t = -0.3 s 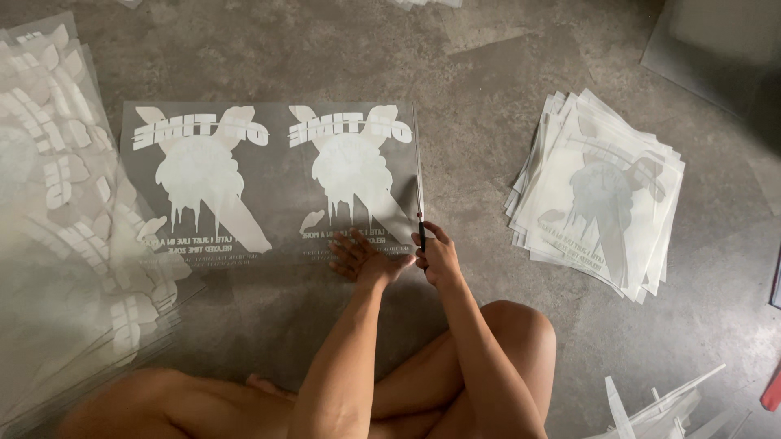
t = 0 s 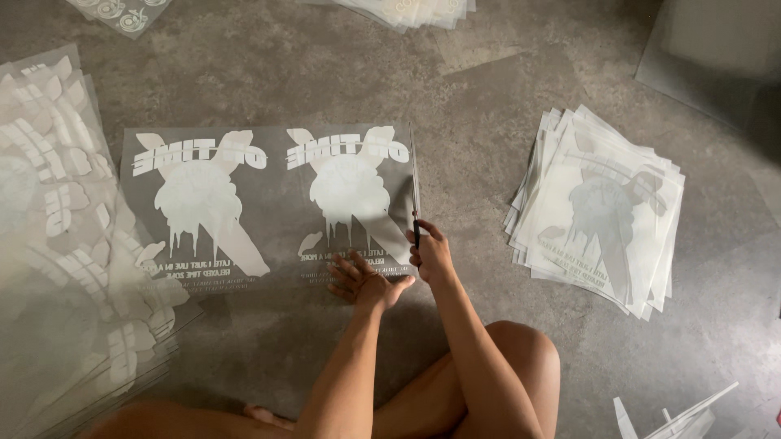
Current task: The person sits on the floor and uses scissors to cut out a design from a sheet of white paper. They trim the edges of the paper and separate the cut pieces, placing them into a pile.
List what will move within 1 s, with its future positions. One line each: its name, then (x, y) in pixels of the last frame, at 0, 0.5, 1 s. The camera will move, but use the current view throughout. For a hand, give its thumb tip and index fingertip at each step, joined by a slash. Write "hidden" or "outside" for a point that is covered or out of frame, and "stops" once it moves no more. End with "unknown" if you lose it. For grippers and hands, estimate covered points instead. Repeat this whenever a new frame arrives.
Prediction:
black-handled scissors: (415, 212) (413, 190) (418, 172)
right hand: (407, 232)/(417, 222) (406, 207)/(414, 198) (411, 186)/(419, 178)

